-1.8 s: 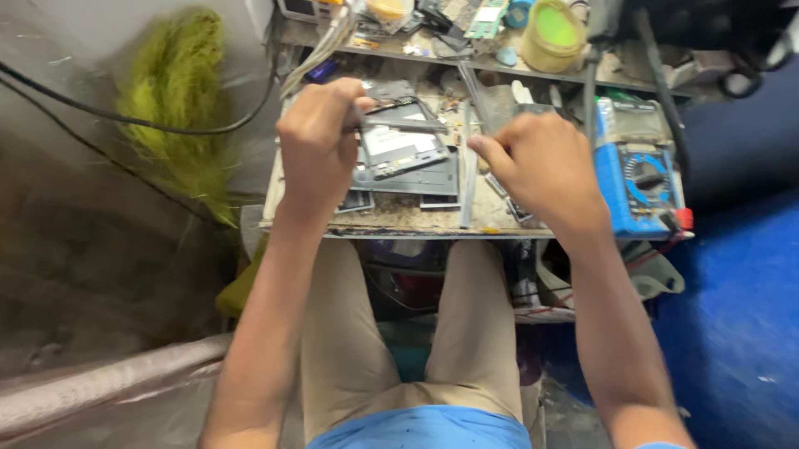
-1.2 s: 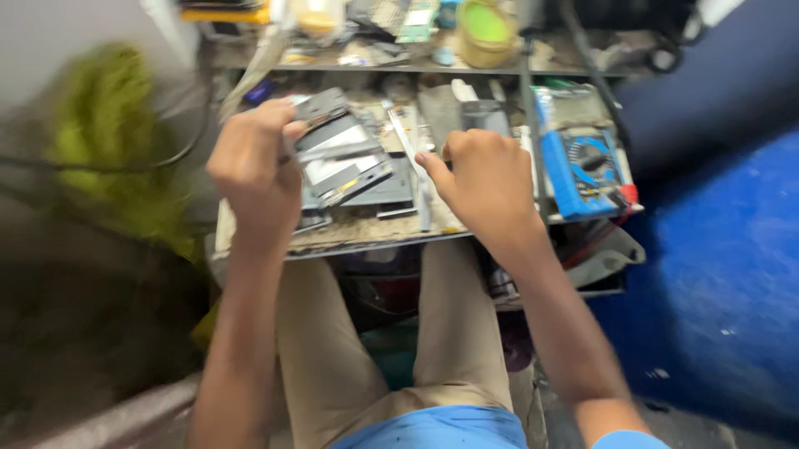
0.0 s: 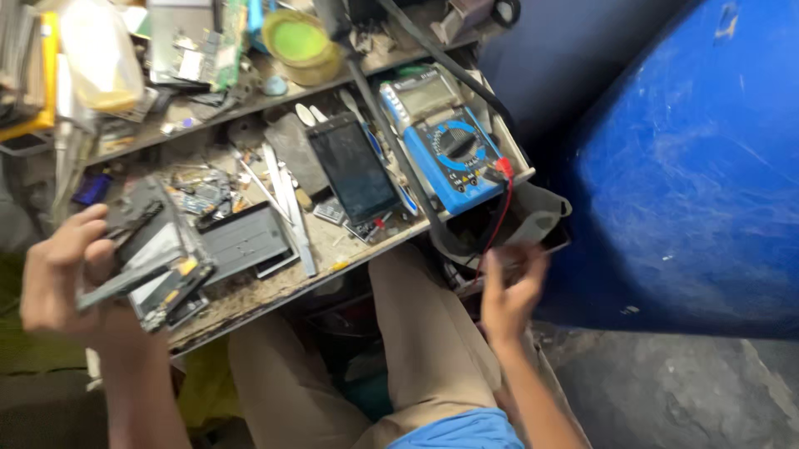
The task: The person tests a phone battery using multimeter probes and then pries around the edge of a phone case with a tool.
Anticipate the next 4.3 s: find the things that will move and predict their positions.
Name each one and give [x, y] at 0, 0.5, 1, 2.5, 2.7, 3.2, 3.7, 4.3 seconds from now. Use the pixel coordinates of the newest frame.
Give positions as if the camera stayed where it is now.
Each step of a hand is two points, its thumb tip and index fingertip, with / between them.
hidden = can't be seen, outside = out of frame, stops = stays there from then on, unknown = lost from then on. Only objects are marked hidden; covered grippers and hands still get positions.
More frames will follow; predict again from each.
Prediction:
opened phone chassis with white label: [152, 256] [119, 247] [149, 240] [197, 251] [198, 257] [197, 262] [518, 65] [511, 51]
blue digital multimeter: [444, 137] [444, 137] [444, 137] [463, 161] [434, 145] [442, 142] [442, 142] [441, 134]
left hand: [99, 254]/[104, 235] [93, 261]/[99, 241] [105, 245]/[100, 228] [143, 237]/[120, 238] [144, 240]/[118, 243] [149, 234]/[121, 239] [454, 102]/[450, 90] [467, 71]/[456, 81]
right hand: [493, 254]/[519, 238] [444, 310]/[458, 296] [447, 283]/[462, 294] [506, 230]/[517, 225] [475, 194]/[490, 184] [524, 247]/[528, 252] [504, 251]/[497, 242] [472, 328]/[467, 325]

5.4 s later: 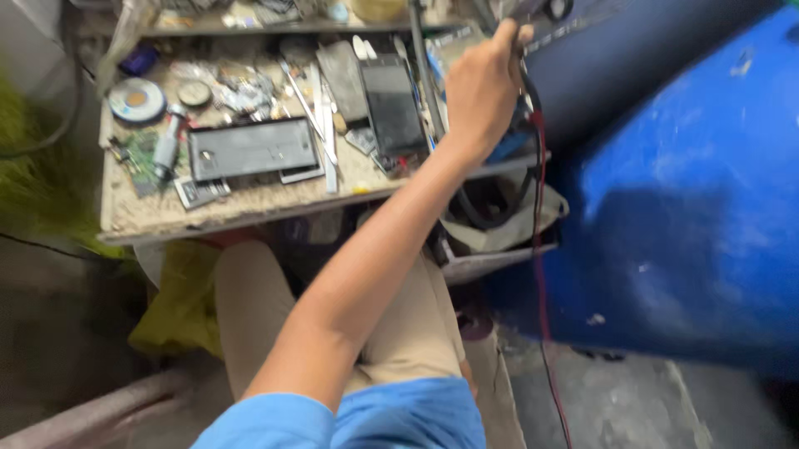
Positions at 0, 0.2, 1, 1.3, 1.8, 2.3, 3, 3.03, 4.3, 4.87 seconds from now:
opened phone chassis with white label: [568, 27] [582, 0] [231, 130] [234, 147] [236, 144] [235, 150] [271, 155] [272, 155] [270, 142] [252, 151]
blue digital multimeter: [484, 94] [486, 91] [465, 80] stops
red multimeter probe: hidden hidden hidden hidden [415, 166] [414, 156] [389, 160] [386, 159] [338, 198] [364, 185]
black multimeter probe: hidden hidden hidden hidden [409, 194] [409, 184] [386, 185] [385, 186] [330, 207] [357, 209]
thin metal pry tool: [303, 106] [303, 106] [303, 106] [299, 111] [338, 109] [331, 100] [284, 114] [282, 115] [218, 117] [178, 127]
left hand: [525, 29]/[513, 35] [524, 18]/[520, 20] [129, 125]/[104, 94] [129, 135]/[101, 95] [123, 141]/[96, 95] [129, 140]/[88, 97] [167, 130]/[140, 97] [169, 131]/[142, 97] [191, 139]/[189, 105] [177, 154]/[191, 116]
right hand: [572, 368]/[572, 360] [551, 346]/[551, 334] [309, 159]/[336, 148] [331, 133]/[336, 140] [395, 86]/[394, 114] [397, 81]/[398, 108] [360, 84]/[367, 112] [359, 85]/[365, 113] [284, 119]/[283, 101] [343, 125]/[337, 96]

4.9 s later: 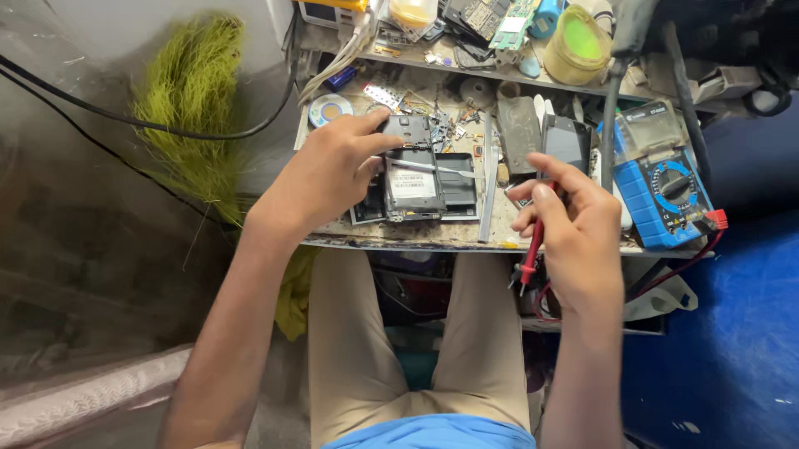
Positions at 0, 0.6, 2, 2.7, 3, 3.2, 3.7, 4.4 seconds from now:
red multimeter probe: [533, 247] [527, 251] [461, 234] [470, 324] [467, 349] [473, 349] [451, 340] [410, 309]
black multimeter probe: [518, 267] [530, 255] hidden hidden hidden [469, 390] [473, 342] [485, 332]
left hand: [373, 167]/[399, 140] [378, 168]/[381, 149] [371, 166]/[369, 154] [456, 357]/[454, 350] [471, 372]/[477, 378] [474, 369]/[468, 386] [463, 349]/[469, 347] [425, 314]/[427, 305]
right hand: [536, 188]/[533, 157] [547, 236]/[557, 200] [434, 217]/[442, 186] [472, 298]/[478, 254] [496, 315]/[482, 291] [502, 319]/[495, 296] [496, 335]/[523, 303] [488, 320]/[470, 331]

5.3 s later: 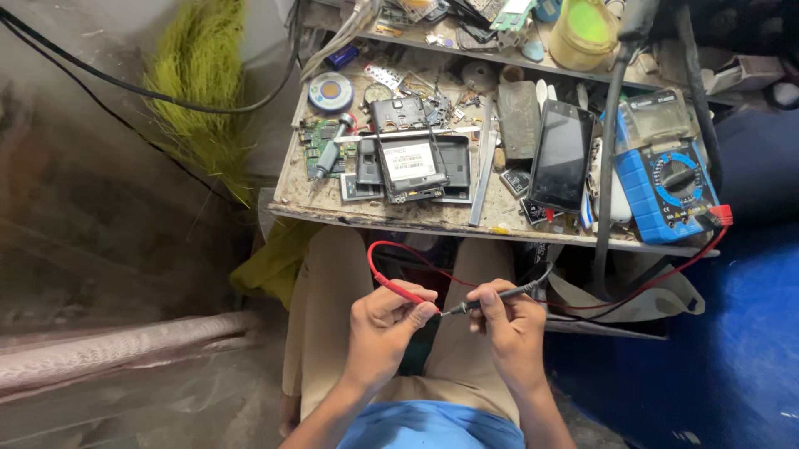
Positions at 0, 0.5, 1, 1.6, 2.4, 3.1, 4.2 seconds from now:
red multimeter probe: [407, 294] [415, 298] hidden hidden hidden [653, 239] [652, 247]
black multimeter probe: [484, 301] [507, 303] outside [735, 177] [684, 178] [686, 189] [694, 182]
left hand: [433, 307]/[432, 297] [432, 307]/[433, 298] [526, 320]/[584, 268] [607, 245]/[668, 197] [607, 243]/[665, 200] [664, 251]/[632, 222] [639, 246]/[649, 199]
right hand: [484, 293]/[470, 300] [513, 290]/[496, 304] [765, 207]/[760, 197] [704, 166]/[700, 152] [691, 176]/[672, 161] [690, 196]/[670, 174] [675, 189]/[674, 169]

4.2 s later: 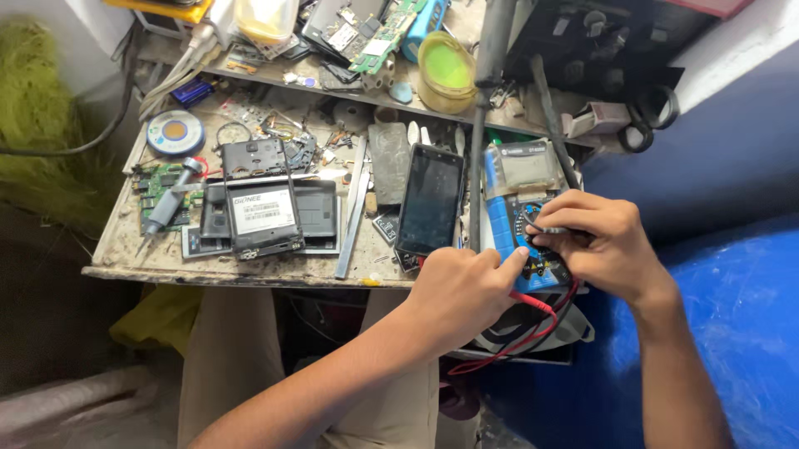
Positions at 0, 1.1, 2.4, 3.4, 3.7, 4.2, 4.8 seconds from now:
red multimeter probe: [524, 299] [527, 301] [516, 313] [212, 378] [200, 379] [194, 334] [232, 297]
black multimeter probe: [558, 231] [560, 230] [606, 236] [352, 380] [334, 381] [362, 316] [345, 290]
left hand: [514, 297]/[518, 249] [522, 304]/[523, 255] [502, 316]/[512, 266] [185, 404]/[239, 369] [187, 395]/[233, 370] [208, 349]/[202, 314] [253, 294]/[242, 274]
right hand: [544, 237]/[539, 218] [548, 231]/[538, 221] [586, 239]/[584, 233] [345, 381]/[341, 358] [323, 384]/[320, 362] [347, 311]/[352, 297] [329, 277]/[333, 272]

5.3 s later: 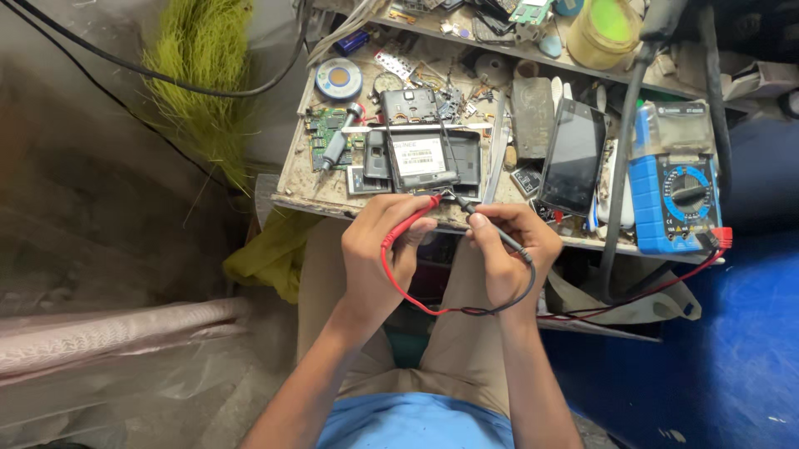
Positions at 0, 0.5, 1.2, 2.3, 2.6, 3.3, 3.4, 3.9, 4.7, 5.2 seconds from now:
red multimeter probe: [412, 218] [409, 218] [380, 214] [397, 95] stops
black multimeter probe: [491, 227] [491, 226] [547, 240] [489, 110] [488, 109] [486, 110] [486, 110] [478, 109] stops
left hand: [433, 218]/[426, 198] [427, 216]/[422, 198] [397, 216]/[391, 196] [423, 95]/[407, 97] stops
right hand: [477, 216]/[478, 212] [476, 216]/[477, 212] [517, 211]/[522, 207] [465, 99]/[464, 112] [463, 98]/[461, 109] [458, 102]/[457, 110] [458, 102]/[457, 110] [456, 104]/[455, 103] stops

